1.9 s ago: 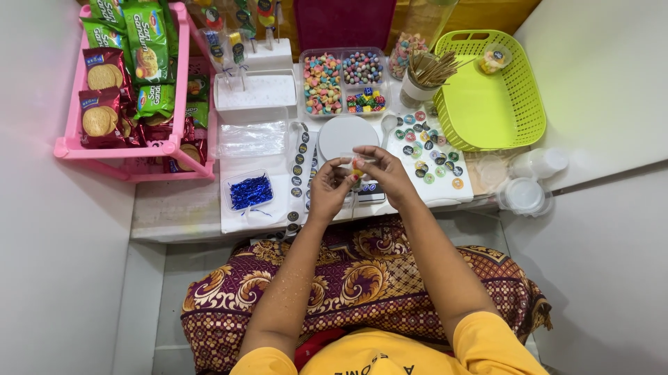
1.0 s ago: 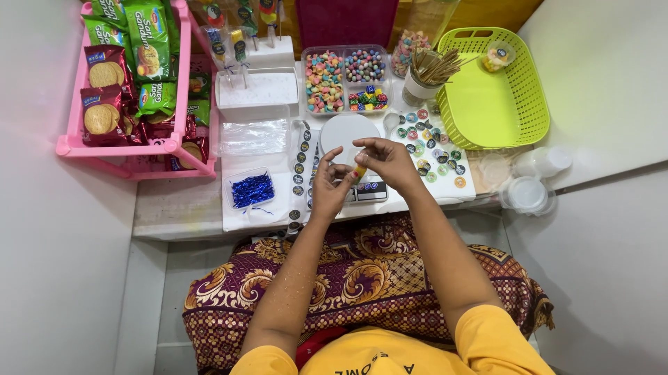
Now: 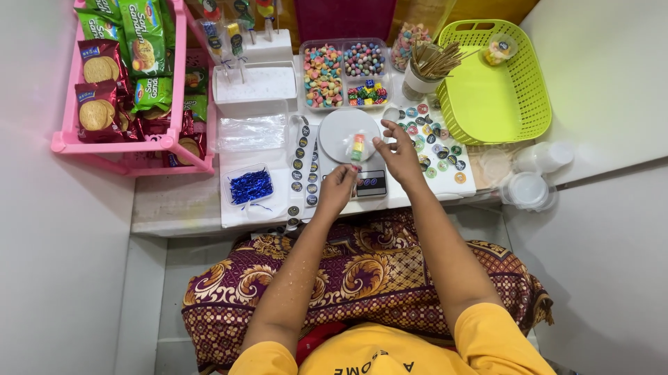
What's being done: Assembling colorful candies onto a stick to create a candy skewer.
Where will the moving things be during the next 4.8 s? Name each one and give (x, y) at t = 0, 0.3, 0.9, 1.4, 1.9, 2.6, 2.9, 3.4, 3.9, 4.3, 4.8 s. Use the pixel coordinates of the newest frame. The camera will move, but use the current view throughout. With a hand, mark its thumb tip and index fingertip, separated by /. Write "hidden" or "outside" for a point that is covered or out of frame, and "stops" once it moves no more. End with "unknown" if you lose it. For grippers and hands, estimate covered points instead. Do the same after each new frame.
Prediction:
wrapped rainbow candy skewer: (357, 151) (348, 136) (353, 137) stops
left hand: (354, 169)/(358, 171) (350, 152)/(345, 152) (300, 169)/(301, 146) (294, 165)/(287, 152) (298, 158)/(287, 152) (302, 155)/(287, 151) (301, 155)/(287, 152) (307, 158)/(304, 157) (332, 163)/(327, 152) (361, 169)/(361, 153) (355, 171)/(361, 157)
right hand: (374, 137)/(382, 122) (372, 149)/(378, 133) (332, 176)/(327, 167) (300, 185)/(306, 186) (300, 187)/(303, 187) (298, 186)/(302, 188) (296, 196)/(299, 195) (357, 142)/(356, 142) (361, 129)/(361, 130) stops

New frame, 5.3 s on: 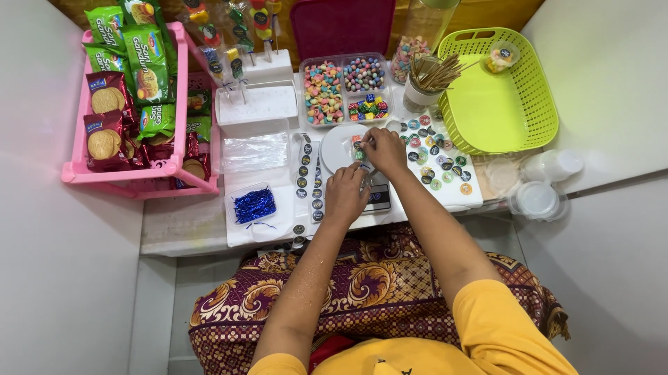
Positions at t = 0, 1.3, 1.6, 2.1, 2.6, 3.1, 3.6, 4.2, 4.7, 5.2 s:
wrapped rainbow candy skewer: (358, 150) (359, 150) (358, 150) (359, 149) (356, 148) (360, 147) (355, 131) (289, 72) (251, 65) (254, 64)
round black sticker: (359, 155) (359, 155) (359, 155) (359, 154) (357, 153) (361, 152) (356, 137) (288, 76) (251, 68) (254, 66)
left hand: (367, 189)/(366, 174) (366, 189)/(365, 174) (366, 188)/(365, 173) (349, 175)/(340, 163) (313, 185)/(320, 174) stops
right hand: (364, 146)/(366, 144) (381, 145)/(364, 143) (381, 149)/(362, 145) (372, 149)/(375, 150) (359, 168)/(370, 174) (365, 168)/(371, 169) (355, 154)/(358, 146) (281, 91)/(285, 78) (250, 83)/(255, 75) (254, 86)/(258, 75)

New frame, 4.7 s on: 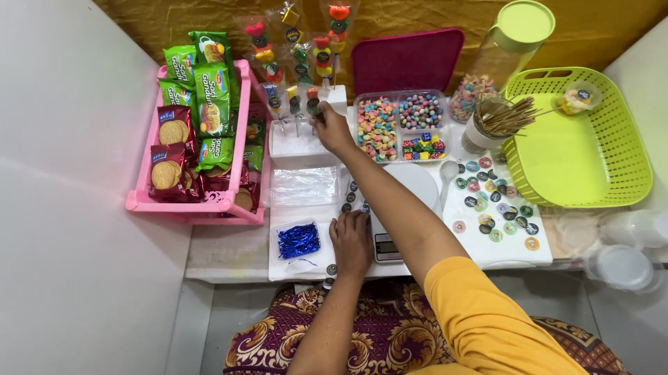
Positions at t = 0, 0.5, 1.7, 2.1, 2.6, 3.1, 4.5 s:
right hand: (309, 120)/(314, 112) (313, 123)/(317, 112) (416, 183)/(412, 175) (468, 212)/(465, 204) (488, 192)/(486, 188) (507, 146)/(511, 135) (547, 114)/(541, 114)

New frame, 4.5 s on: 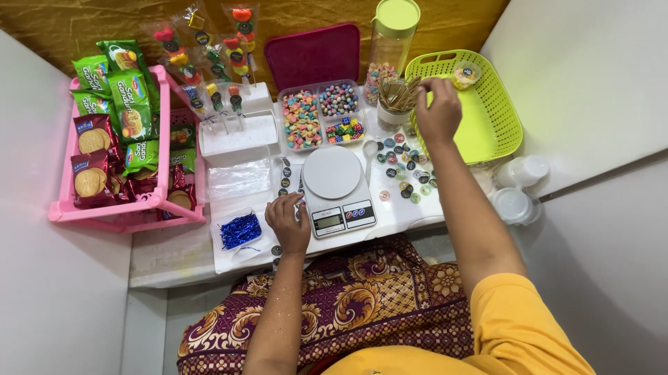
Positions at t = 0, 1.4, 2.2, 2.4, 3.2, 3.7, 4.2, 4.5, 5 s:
thin wooden skewer stick: (413, 86) (349, 173) (358, 173) (363, 173) (356, 172) (361, 171) (348, 176) (347, 185) (351, 190)
blue dice candy: hidden hidden hidden hidden hidden hidden (323, 164) (316, 191) (321, 192)
left hand: (303, 204)/(303, 196) (302, 208)/(302, 201) (333, 141)/(334, 134) (342, 132)/(339, 127) (341, 123)/(341, 115) (349, 120)/(343, 122) (327, 167)/(318, 164) (320, 195)/(310, 191) (316, 198)/(319, 185)
right hand: (425, 87)/(421, 88) (384, 172)/(382, 170) (390, 180)/(390, 178) (391, 179)/(391, 177) (391, 177)/(388, 173) (381, 177)/(377, 165) (374, 182)/(368, 170) (365, 184)/(366, 183) (378, 191)/(376, 191)

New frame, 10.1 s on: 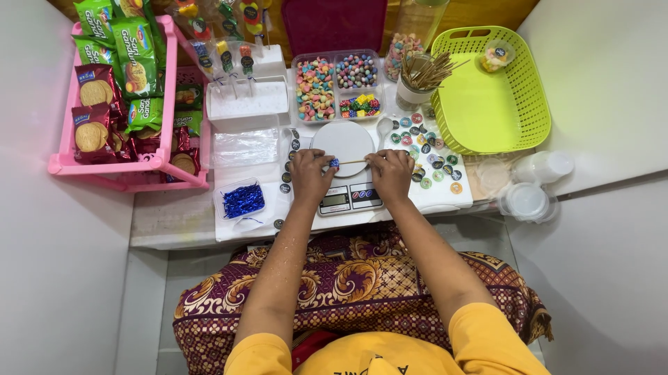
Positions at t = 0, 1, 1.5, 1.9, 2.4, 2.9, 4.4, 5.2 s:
thin wooden skewer stick: (347, 161) (357, 158) (361, 158) (357, 159) (358, 159) (349, 159) (354, 162) (355, 162)
yellow dice candy: hidden hidden hidden hidden hidden (353, 119) (323, 162) (333, 161)
left hand: (334, 170)/(333, 160) (349, 129)/(347, 117) (359, 104)/(355, 98) (352, 106)/(350, 102) (356, 104)/(353, 99) (355, 127)/(357, 108) (320, 167)/(326, 157) (331, 173)/(330, 141)
right hand: (369, 161)/(368, 159) (387, 159)/(384, 146) (390, 161)/(384, 145) (390, 162)/(384, 146) (388, 160)/(382, 145) (372, 164)/(368, 154) (383, 162)/(380, 159) (379, 163)/(375, 160)

